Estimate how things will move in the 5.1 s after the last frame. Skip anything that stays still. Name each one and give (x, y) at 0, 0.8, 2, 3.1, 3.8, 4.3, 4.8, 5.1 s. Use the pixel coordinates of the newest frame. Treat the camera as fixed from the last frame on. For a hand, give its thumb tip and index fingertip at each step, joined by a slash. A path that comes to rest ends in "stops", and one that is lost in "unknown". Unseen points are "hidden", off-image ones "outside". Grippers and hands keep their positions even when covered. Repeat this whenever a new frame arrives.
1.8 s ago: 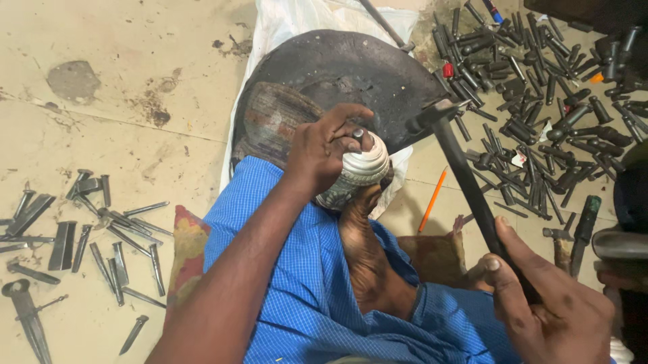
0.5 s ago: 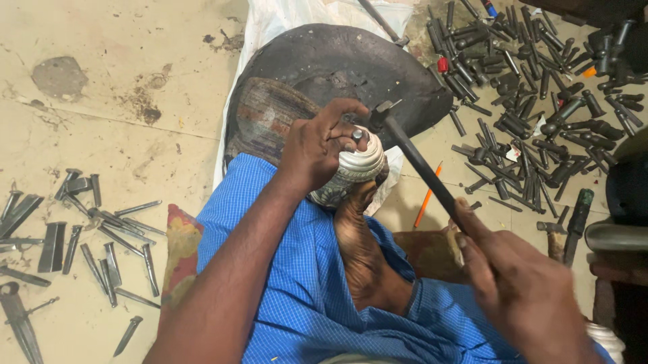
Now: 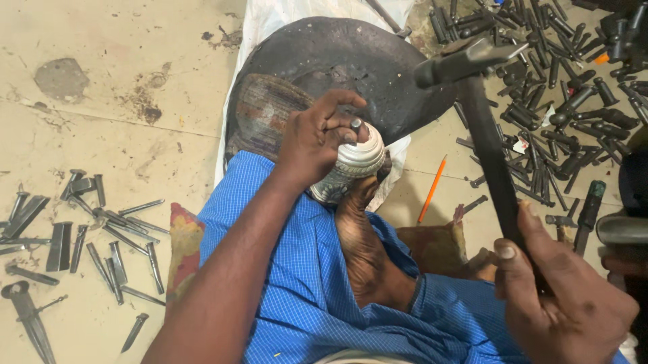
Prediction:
black-handled hammer: (492, 157) (471, 147) (418, 165) (462, 168) (564, 129) (433, 171) (424, 172) (516, 152)
left hand: (348, 130)/(360, 103) (346, 128)/(358, 98) (344, 129)/(359, 106) (342, 126)/(349, 95) (345, 132)/(364, 103) stops
right hand: (505, 246)/(522, 212) (501, 243)/(512, 194) (481, 238)/(487, 201) (493, 250)/(508, 213) (570, 246)/(570, 216) (479, 257)/(482, 226) (490, 253)/(482, 232) (505, 252)/(499, 238)

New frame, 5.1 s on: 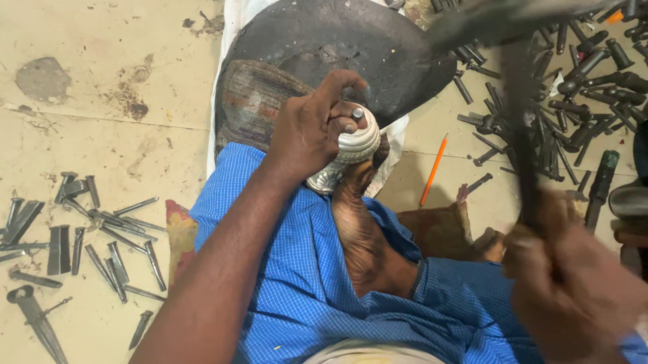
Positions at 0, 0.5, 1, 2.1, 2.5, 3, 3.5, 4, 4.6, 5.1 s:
black-handled hammer: (521, 126) (431, 151) (493, 143) (481, 139) (589, 119) (575, 104) (484, 141) (422, 158) (429, 164) (420, 165)
right hand: (511, 231)/(505, 217) (482, 233)/(480, 197) (493, 226)/(500, 208) (499, 222)/(518, 181) (528, 219)/(523, 213) (556, 217)/(566, 183) (488, 224)/(495, 184) (466, 235)/(465, 198) (459, 233)/(461, 190) (446, 233)/(452, 194)

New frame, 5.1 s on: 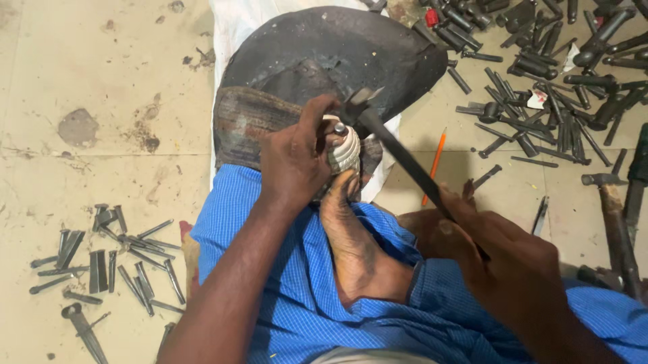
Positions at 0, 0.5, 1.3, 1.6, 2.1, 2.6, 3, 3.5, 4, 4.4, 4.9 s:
black-handled hammer: (410, 165) (411, 165) (444, 164) (440, 159) (436, 145) (444, 154) (411, 163) (416, 164) (484, 140) (383, 100) (379, 110)
small steel punch: (339, 129) (341, 129) (345, 113) (348, 115) (349, 120) (349, 127) (351, 129) (352, 131) (270, 110) (307, 144) (310, 157)
left hand: (338, 131)/(332, 98) (334, 131)/(335, 97) (346, 122)/(347, 97) (346, 118)/(352, 95) (345, 122)/(355, 92) (340, 128)/(357, 96) (349, 129)/(359, 98) (352, 129)/(362, 99) (278, 117)/(270, 93) (312, 137)/(319, 129) (321, 150)/(321, 137)
right hand: (444, 232)/(447, 191) (447, 229)/(447, 190) (457, 235)/(467, 196) (454, 227)/(462, 186) (463, 215)/(470, 166) (453, 220)/(461, 182) (444, 234)/(444, 191) (455, 233)/(455, 194) (457, 211)/(496, 157) (359, 165)/(377, 128) (376, 166)/(381, 130)

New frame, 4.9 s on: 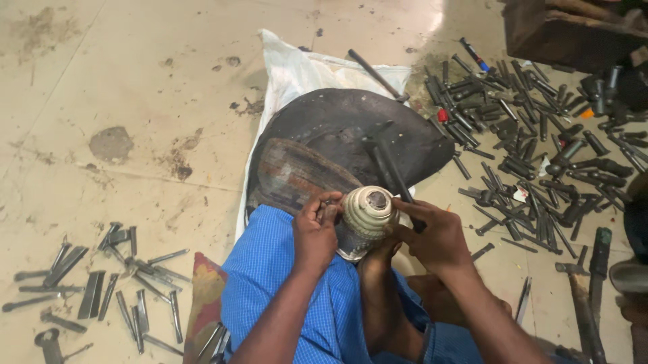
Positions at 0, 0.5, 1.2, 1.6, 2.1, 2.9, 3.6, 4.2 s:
black-handled hammer: (395, 180) (480, 222) (415, 170) (377, 169) (343, 171) (480, 218) (485, 177) (576, 110)
small steel punch: (323, 209) (339, 183) (343, 187) (338, 188) (312, 196) (351, 176) (379, 168) (381, 170)
embossed silver vessel: (363, 221) (372, 221) (374, 217) (367, 222) (353, 223) (351, 217) stops
left hand: (335, 204)/(337, 193) (345, 190)/(344, 177) (353, 183)/(353, 180) (350, 184)/(351, 184) (323, 185)/(326, 179) (354, 181)/(355, 172) (376, 174)/(381, 166) (378, 174)/(383, 167)
right hand: (387, 228)/(394, 197) (488, 279)/(494, 252) (383, 227)/(421, 201) (372, 241)/(401, 181) (364, 237)/(368, 181) (505, 275)/(503, 251) (537, 252)/(537, 210) (541, 236)/(539, 196)

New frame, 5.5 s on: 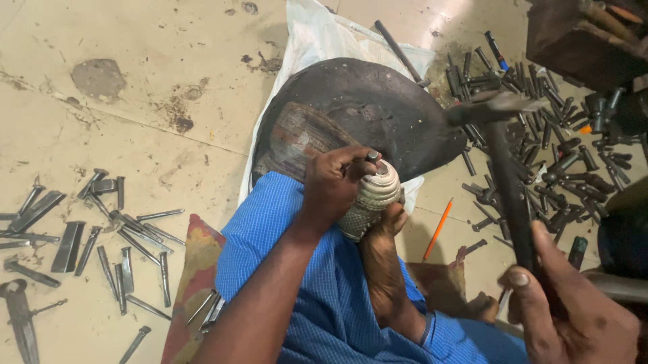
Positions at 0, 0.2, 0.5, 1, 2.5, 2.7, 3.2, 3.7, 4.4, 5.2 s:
black-handled hammer: (509, 192) (473, 197) (448, 192) (472, 173) (493, 182) (432, 198) (464, 200) (462, 206) (492, 197) (433, 213)
small steel punch: (372, 158) (372, 159) (355, 155) (354, 158) (362, 162) (361, 164) (365, 166) (364, 165) (364, 169) (371, 174)
left hand: (372, 163)/(376, 157) (366, 162)/(372, 157) (354, 163)/(360, 154) (353, 164)/(360, 156) (358, 168)/(360, 159) (358, 169)/(360, 157) (361, 170)/(362, 159) (363, 167)/(363, 157) (361, 174)/(364, 163) (367, 177)/(366, 167)
right hand: (521, 272)/(536, 231) (501, 274)/(505, 232) (483, 263)/(484, 221) (494, 256)/(491, 219) (489, 258)/(493, 228) (475, 266)/(475, 235) (482, 262)/(489, 236) (479, 268)/(493, 235) (474, 271)/(474, 235) (451, 264)/(458, 232)

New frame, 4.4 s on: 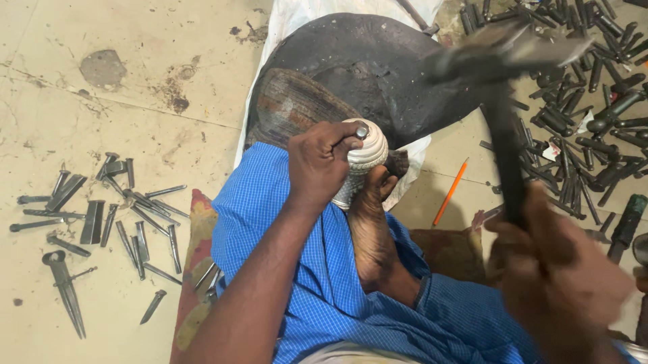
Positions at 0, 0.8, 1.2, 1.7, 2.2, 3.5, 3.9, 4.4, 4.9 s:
black-handled hammer: (506, 152) (438, 175) (442, 177) (480, 221) (529, 198) (481, 140) (479, 142) (571, 96) (478, 153)
small steel punch: (360, 132) (368, 137) (377, 138) (301, 131) (354, 122) (397, 120) (395, 124) (394, 125) (391, 130)
left hand: (358, 138)/(359, 126) (364, 141)/(362, 130) (370, 144)/(369, 134) (317, 133)/(310, 123) (358, 133)/(360, 122) (394, 120)/(400, 119) (391, 123)/(396, 120) (392, 130)/(394, 122) (396, 135)/(393, 125)
right hand: (486, 236)/(486, 195) (460, 228)/(467, 193) (463, 224)/(469, 198) (487, 266)/(496, 238) (512, 247)/(520, 224) (576, 189)/(571, 145) (598, 172)/(592, 155) (598, 196)/(600, 162) (555, 207)/(558, 169)

